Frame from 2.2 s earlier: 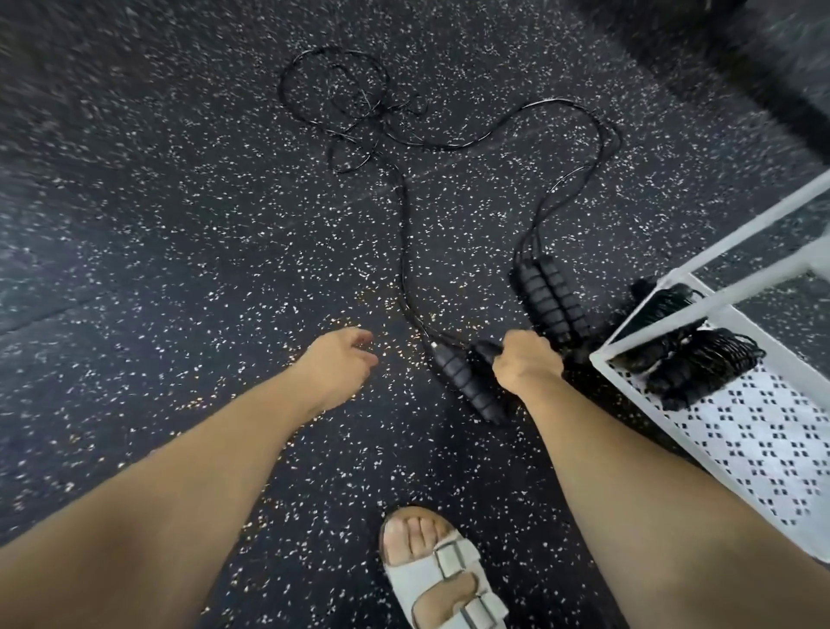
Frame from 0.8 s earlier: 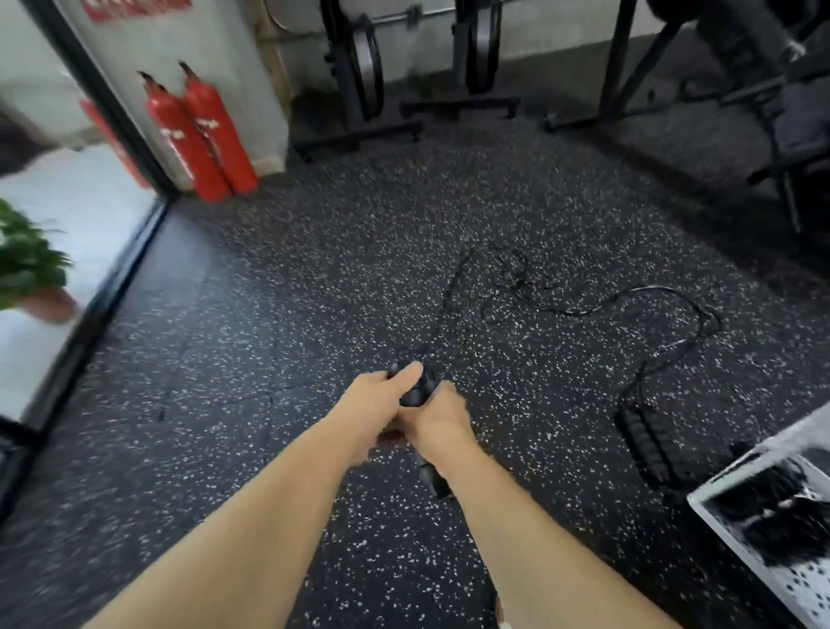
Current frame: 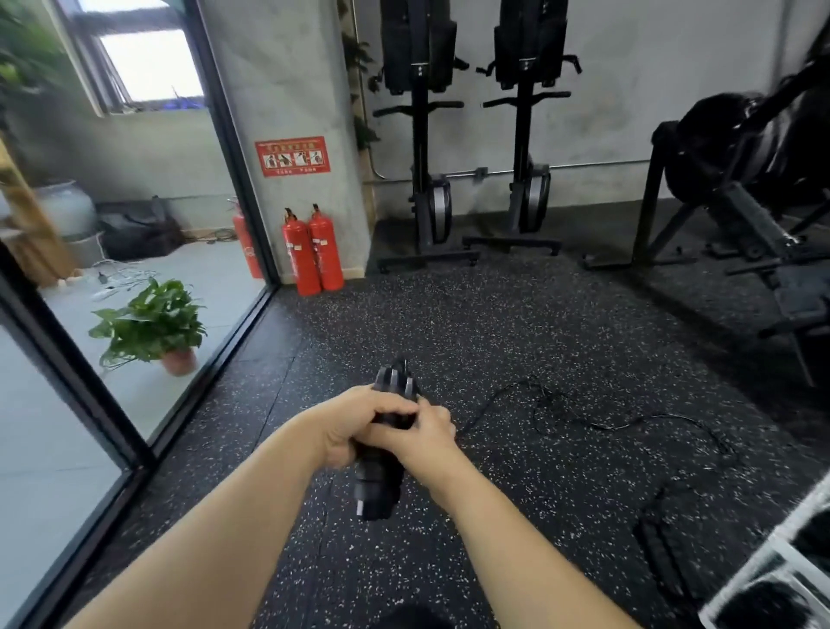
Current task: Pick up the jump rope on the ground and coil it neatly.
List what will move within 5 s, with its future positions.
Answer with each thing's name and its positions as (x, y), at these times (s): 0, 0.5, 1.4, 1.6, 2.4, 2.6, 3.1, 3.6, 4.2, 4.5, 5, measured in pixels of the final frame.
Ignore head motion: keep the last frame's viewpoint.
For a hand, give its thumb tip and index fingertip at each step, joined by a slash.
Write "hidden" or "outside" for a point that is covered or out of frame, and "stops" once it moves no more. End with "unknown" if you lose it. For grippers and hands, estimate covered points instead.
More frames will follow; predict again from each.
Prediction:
black jump rope with foam handles: (384, 447) (284, 356) (271, 314) (290, 325) (285, 327) (264, 343) (275, 342) (272, 310) (277, 325) (259, 334) (241, 371)
left hand: (420, 420)/(423, 417) (314, 382)/(327, 343) (305, 292)/(307, 283) (317, 301)/(319, 296) (311, 304)/(309, 300) (293, 318)/(290, 318) (308, 322)/(310, 315) (293, 282)/(288, 273) (291, 297)/(287, 287) (274, 304)/(270, 295) (251, 336)/(249, 348)
right hand: (349, 432)/(381, 404) (424, 374)/(410, 366) (467, 361)/(465, 399) (452, 359)/(456, 399) (444, 343)/(455, 369) (436, 328)/(447, 357) (341, 237)/(373, 272) (344, 281)/(394, 301) (423, 344)/(424, 349) (440, 343)/(436, 352) (412, 302)/(428, 316)

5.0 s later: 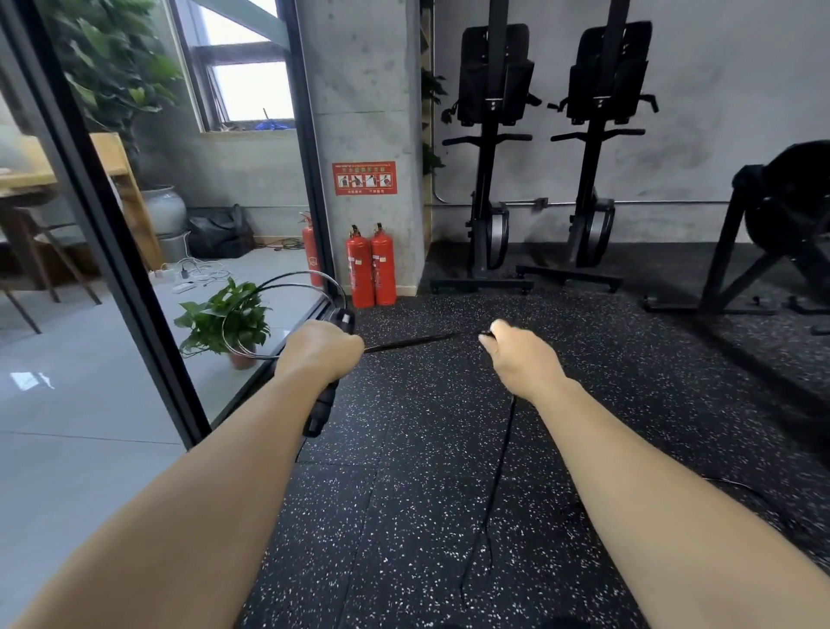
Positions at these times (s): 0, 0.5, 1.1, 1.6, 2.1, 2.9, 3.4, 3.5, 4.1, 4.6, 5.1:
black jump rope with foam handles: (329, 376) (351, 408) (361, 386) (397, 399) (449, 399) (430, 392) (373, 353) (366, 353) (399, 384) (462, 379) (440, 348)
left hand: (341, 347)/(339, 357) (379, 400)/(377, 399) (379, 398)/(388, 378) (414, 413)/(422, 373) (466, 425)/(448, 383) (471, 412)/(449, 389) (394, 384)/(371, 357) (376, 380)/(350, 348) (422, 376)/(431, 347) (464, 394)/(465, 348) (462, 357)/(429, 340)
right hand: (485, 332)/(499, 346) (534, 342)/(523, 344) (493, 368)/(491, 383) (445, 352)/(467, 398) (470, 325)/(508, 373) (454, 365)/(456, 373) (463, 352)/(478, 398) (458, 342)/(479, 391) (412, 280)/(462, 306) (444, 303)/(457, 339) (472, 366)/(459, 384)

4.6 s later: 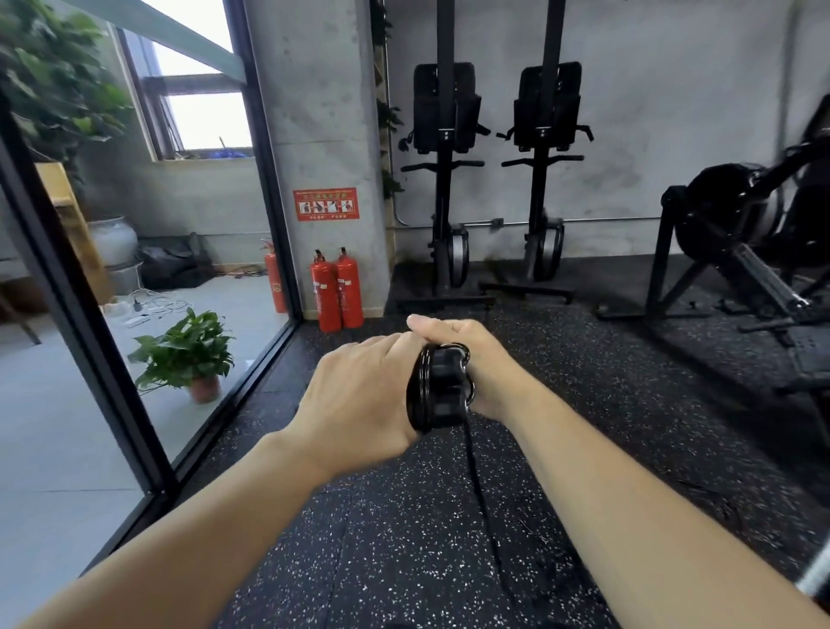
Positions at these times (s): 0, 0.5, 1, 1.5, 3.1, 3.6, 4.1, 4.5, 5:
black jump rope with foam handles: (425, 389) (404, 362) (403, 405) (414, 402) (493, 420) (506, 424) (483, 376) (465, 375) (413, 340)
left hand: (428, 402)/(427, 360) (425, 369)/(394, 356) (445, 423)/(423, 391) (459, 403)/(423, 397) (486, 453)/(470, 404) (538, 491)/(513, 430) (525, 409)/(498, 385) (521, 408)/(480, 385) (448, 360)/(428, 336)
right hand: (406, 321)/(419, 353) (434, 377)/(423, 394) (430, 377)/(435, 409) (445, 370)/(441, 410) (463, 337)/(530, 367) (475, 352)/(525, 378) (501, 347)/(495, 346) (487, 365)/(491, 360) (483, 348)/(477, 395)

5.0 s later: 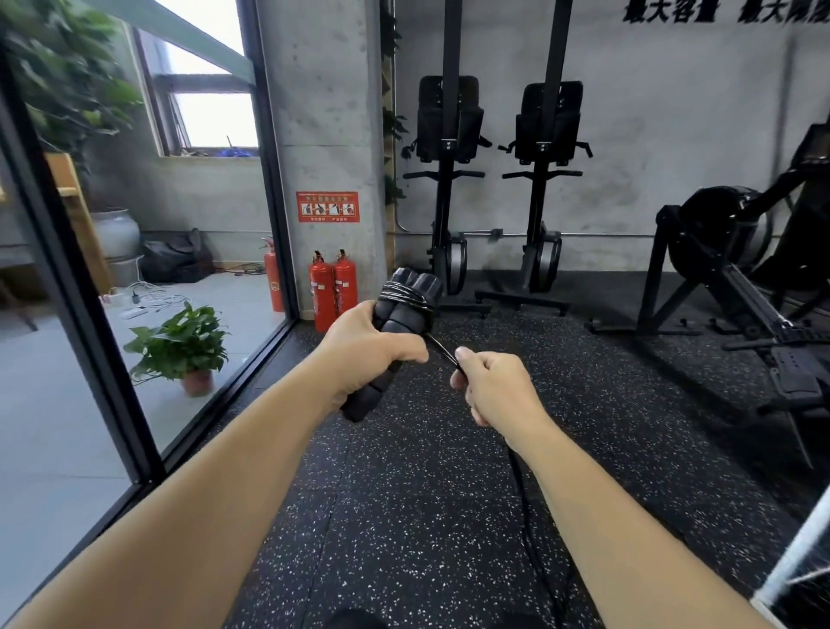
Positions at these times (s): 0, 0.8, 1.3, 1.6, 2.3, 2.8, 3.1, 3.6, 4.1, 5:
black jump rope with foam handles: (393, 335) (366, 339) (400, 340) (454, 366) (479, 378) (444, 370) (437, 379) (434, 415) (400, 412) (453, 451)
left hand: (424, 354)/(407, 332) (382, 365)/(360, 359) (400, 361)/(381, 356) (437, 381)/(428, 354) (471, 410)/(494, 345) (457, 400)/(442, 374) (457, 405)/(434, 388) (454, 441)/(428, 432) (414, 436)/(398, 430) (447, 471)/(442, 445)
right hand: (459, 346)/(451, 389) (434, 336)/(459, 382) (435, 278)/(492, 316) (444, 252)/(503, 277) (470, 330)/(490, 355) (460, 383)/(460, 398) (442, 382)/(451, 404) (445, 407)/(443, 425) (451, 414)/(472, 445) (457, 407)/(496, 436)

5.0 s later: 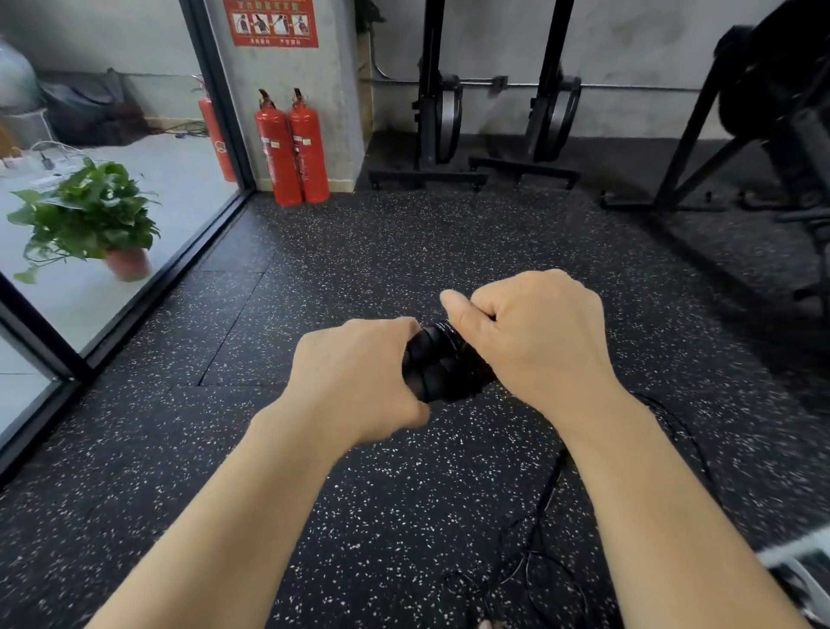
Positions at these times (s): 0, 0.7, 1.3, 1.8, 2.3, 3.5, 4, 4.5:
black jump rope with foam handles: (433, 363) (484, 415) (443, 330) (375, 309) (345, 299) (461, 407) (474, 393) (474, 388)
left hand: (421, 393)/(415, 350) (437, 403)/(457, 394) (430, 385)/(420, 349) (402, 333)/(389, 336) (372, 321)/(341, 333) (406, 405)/(442, 378) (438, 421)/(460, 374) (437, 418)/(453, 372)
right hand: (442, 284)/(516, 339) (451, 307)/(497, 362) (474, 345)/(465, 363) (447, 307)/(461, 358) (422, 300)/(452, 348) (430, 311)/(498, 348) (466, 262)/(489, 335) (431, 282)/(457, 345)

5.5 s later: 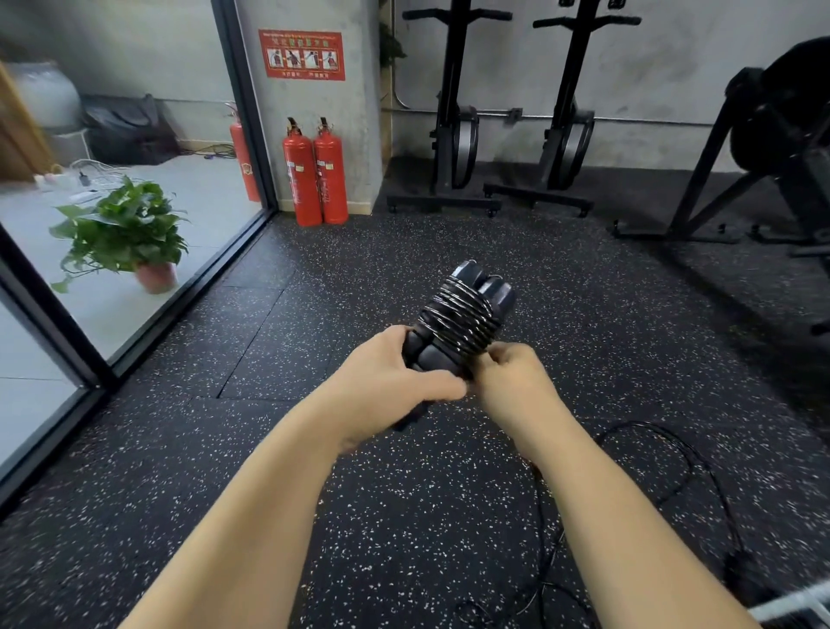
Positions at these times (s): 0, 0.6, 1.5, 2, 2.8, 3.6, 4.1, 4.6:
black jump rope with foam handles: (449, 332) (413, 317) (415, 321) (479, 399) (507, 431) (468, 325) (411, 311) (400, 319)
left hand: (467, 388)/(440, 362) (432, 355)/(403, 338) (413, 358)/(392, 339) (444, 387)/(464, 353) (445, 424)/(507, 382) (491, 358)/(473, 362) (424, 351)/(407, 355) (402, 356)/(378, 352)
right hand: (473, 357)/(456, 379) (459, 352)/(471, 383) (444, 338)/(491, 376) (458, 312)/(525, 364) (481, 312)/(526, 371) (487, 334)/(494, 376) (466, 347)/(485, 370) (451, 357)/(480, 391)

